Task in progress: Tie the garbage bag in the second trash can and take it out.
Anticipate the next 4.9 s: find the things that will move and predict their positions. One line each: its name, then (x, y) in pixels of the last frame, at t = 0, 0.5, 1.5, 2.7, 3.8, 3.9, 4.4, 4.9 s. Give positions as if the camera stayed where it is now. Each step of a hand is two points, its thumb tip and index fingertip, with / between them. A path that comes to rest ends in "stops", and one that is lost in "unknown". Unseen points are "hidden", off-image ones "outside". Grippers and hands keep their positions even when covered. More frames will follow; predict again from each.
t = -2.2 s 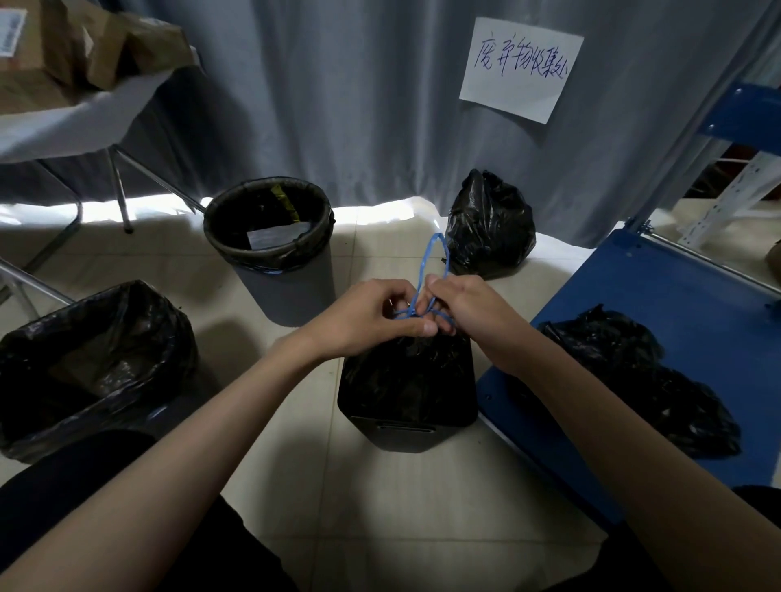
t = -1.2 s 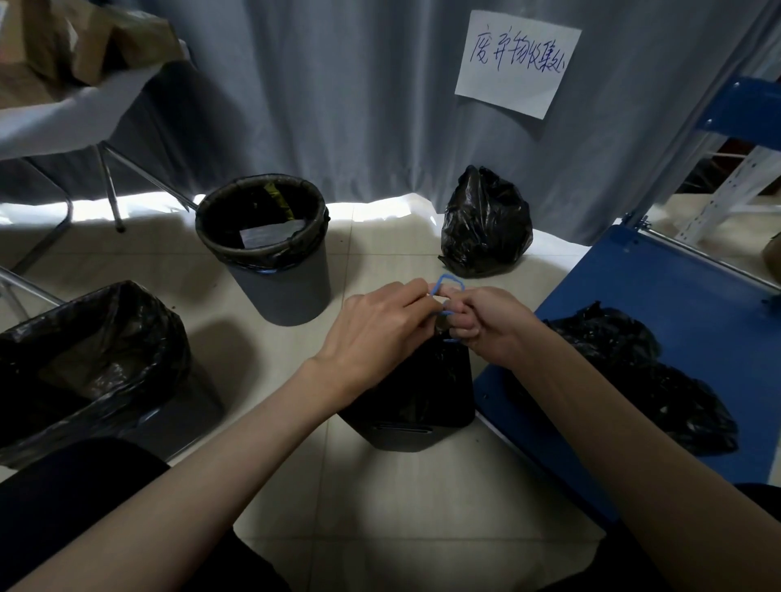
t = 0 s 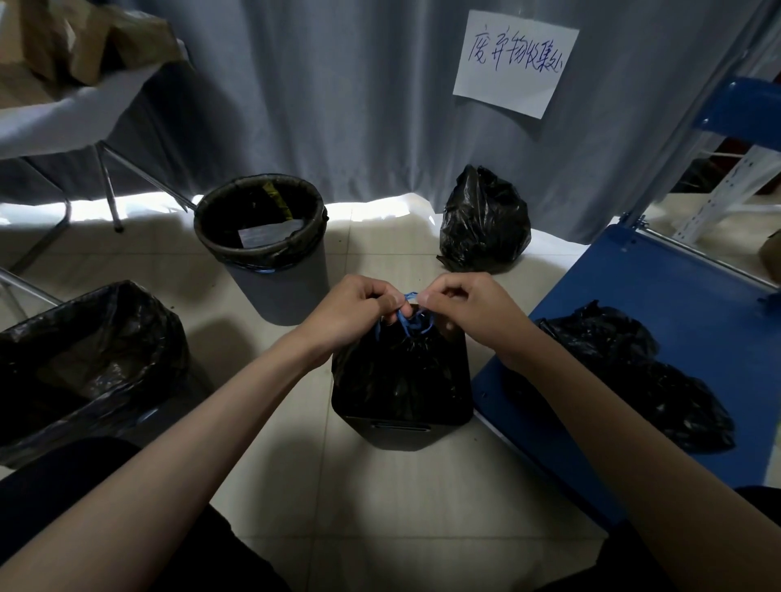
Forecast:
blue tie string: (412, 308) (412, 308) (410, 304) (408, 342) (409, 351) (410, 356) (408, 335) (405, 323)
left hand: (400, 293)/(413, 313) (396, 295)/(411, 315) (399, 296)/(395, 312) (394, 352)/(385, 324) (399, 334)/(365, 327) (395, 337)/(363, 332) (418, 363)/(404, 346) (399, 312)/(395, 301)
right hand: (420, 295)/(420, 307) (425, 306)/(425, 297) (421, 296)/(440, 321) (434, 339)/(443, 353) (419, 358)/(444, 374) (419, 360)/(444, 379) (419, 317)/(407, 344) (402, 341)/(400, 342)

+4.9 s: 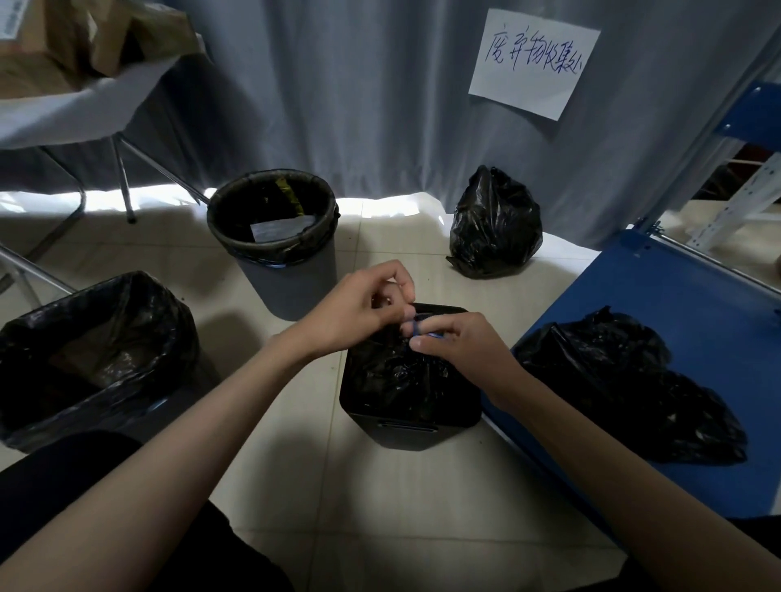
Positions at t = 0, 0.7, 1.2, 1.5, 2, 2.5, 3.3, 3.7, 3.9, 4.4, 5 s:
blue tie string: (416, 322) (444, 317) (434, 325) (430, 329) (440, 322) (439, 324) (438, 317) (425, 319) (425, 326) (424, 340) (408, 346)
left hand: (411, 311)/(407, 300) (397, 320)/(395, 317) (441, 345)/(433, 334) (434, 354)/(431, 347) (429, 338)/(432, 343) (444, 341)/(431, 341) (436, 331)/(440, 335) (419, 323)/(429, 331) (423, 319)/(426, 332) (410, 327)/(406, 326) (398, 325)/(393, 326)
right hand: (413, 341)/(411, 341) (451, 304)/(437, 308) (435, 312)/(425, 312) (431, 320)/(426, 318) (434, 313)/(434, 317) (445, 304)/(442, 319) (448, 298)/(448, 291) (416, 343)/(434, 332) (422, 336)/(431, 338) (452, 361)/(456, 369) (416, 372)/(427, 377)

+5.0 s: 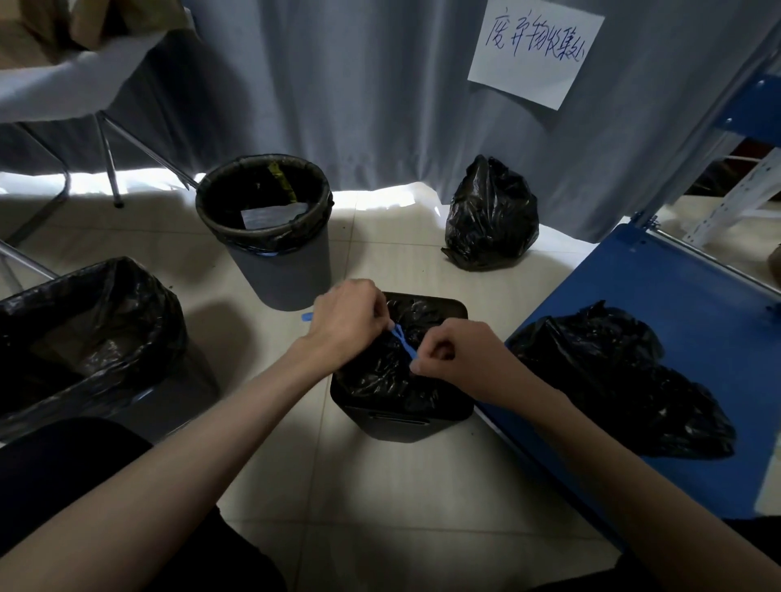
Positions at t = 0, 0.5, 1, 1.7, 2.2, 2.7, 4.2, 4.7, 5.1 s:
blue tie string: (402, 338) (410, 306) (429, 303) (431, 304) (435, 304) (448, 290) (416, 312) (417, 313) (411, 323)
left hand: (392, 317)/(387, 317) (398, 306)/(384, 308) (417, 316)/(418, 292) (417, 324)/(412, 311) (429, 327)/(414, 322) (432, 320)/(425, 322) (414, 314)/(415, 315) (405, 313)/(408, 306) (398, 300)/(403, 298)
right hand: (409, 365)/(421, 370) (416, 310)/(409, 307) (429, 297)/(410, 309) (428, 307)/(427, 306) (436, 297)/(426, 303) (436, 298)/(434, 314) (404, 324)/(425, 320) (425, 314)/(430, 323) (428, 347)/(438, 352)

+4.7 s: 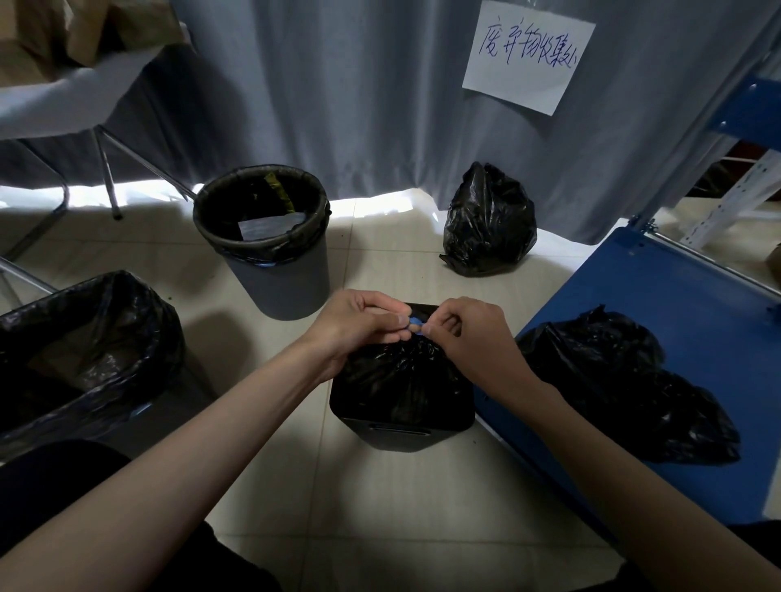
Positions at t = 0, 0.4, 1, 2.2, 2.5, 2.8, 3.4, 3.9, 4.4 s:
blue tie string: (415, 323) (409, 334) (405, 330) (397, 348) stops
filled black garbage bag: (402, 377) (402, 377) (402, 377) (402, 377) (400, 378) (400, 383) (386, 429) (388, 408) (370, 397)
left hand: (403, 323)/(406, 316) (396, 310)/(400, 309) (394, 307)/(391, 299) (364, 320)/(368, 311) (382, 390)/(376, 355) (386, 359)/(386, 349) (358, 337)/(367, 340) (393, 413)/(358, 358) (365, 349)/(365, 350)
right hand: (423, 324)/(429, 333) (427, 357)/(437, 362) (417, 350)/(419, 353) (452, 333)/(448, 341) (430, 377)/(427, 343) (421, 378)/(420, 350) (424, 366)/(429, 364) (419, 367)/(409, 337) (426, 326)/(407, 313)

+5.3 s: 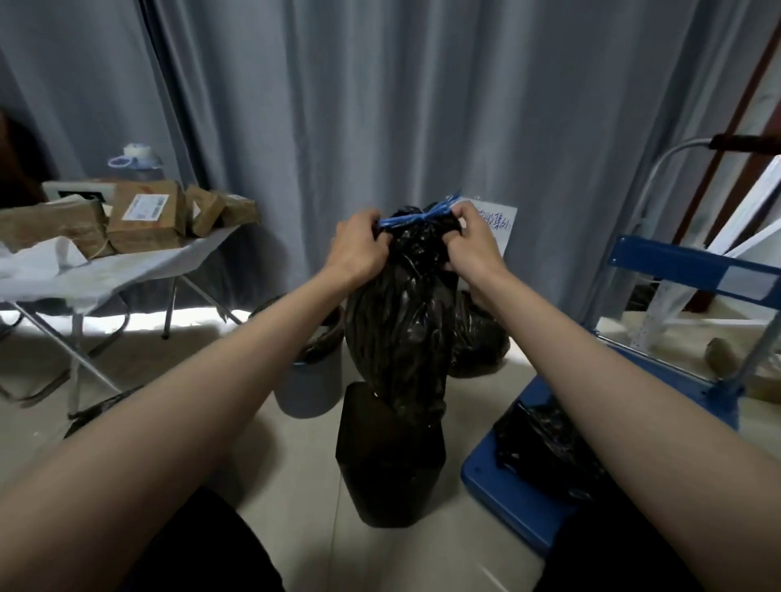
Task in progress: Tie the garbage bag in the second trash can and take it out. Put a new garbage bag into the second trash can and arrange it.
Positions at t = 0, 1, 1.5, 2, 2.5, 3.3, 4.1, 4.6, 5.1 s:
filled black garbage bag: (403, 317) (507, 319) (490, 365) (489, 371) (492, 361) stops
empty black garbage bag: (547, 446) (547, 446) (547, 446) (547, 446) (547, 446) (563, 442) (510, 358) (399, 394) (379, 404)
left hand: (383, 234)/(380, 236) (488, 266)/(496, 266) (486, 328)/(485, 321) (492, 343)/(488, 318) (537, 364)/(532, 340) (550, 418)/(552, 419) (558, 305)/(571, 309) (419, 350)/(417, 336) (372, 375)/(370, 366)
right hand: (450, 239)/(439, 222) (532, 287)/(532, 284) (507, 340)/(509, 333) (503, 350)/(508, 330) (571, 371)/(576, 350) (582, 456)/(580, 451) (535, 337)/(531, 328) (417, 359)/(417, 350) (409, 378)/(399, 368)

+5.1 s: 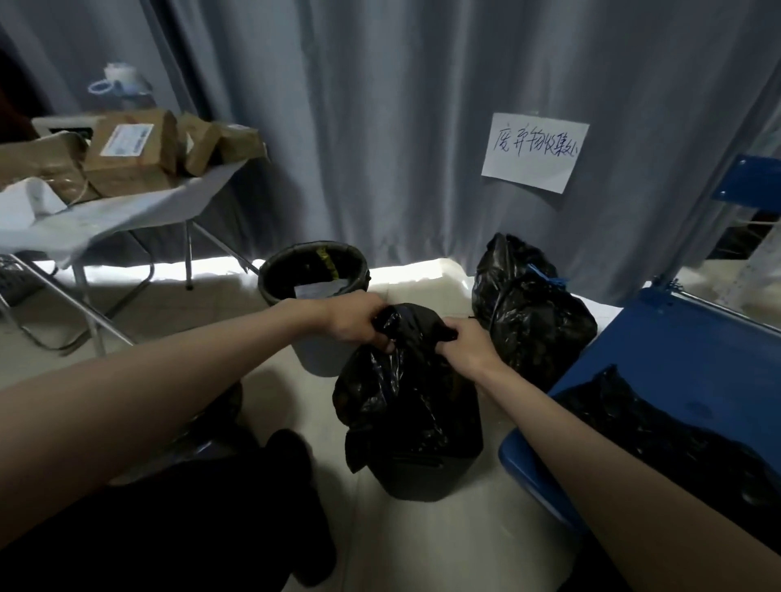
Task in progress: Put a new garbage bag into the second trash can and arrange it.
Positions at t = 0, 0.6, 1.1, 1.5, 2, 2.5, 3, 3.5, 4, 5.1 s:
empty black garbage bag: (400, 381) (404, 386) (410, 396) (416, 400) (428, 388) (426, 389) (429, 388) (425, 394) (418, 393) (427, 398)
left hand: (391, 347)/(390, 334) (406, 323)/(406, 326) (413, 336)/(409, 326) (379, 363)/(379, 361) (420, 324)/(424, 323) (398, 320)/(410, 327) (392, 331)/(401, 326) (407, 345)/(411, 338) (455, 422)/(441, 410) (461, 372)/(435, 363)
right hand: (438, 350)/(426, 337) (449, 374)/(453, 364) (432, 352)/(436, 354) (476, 364)/(470, 356) (469, 350)/(466, 354) (498, 351)/(477, 349) (489, 363)/(473, 340) (482, 367)/(473, 360) (486, 390)/(469, 399) (472, 355)/(468, 372)

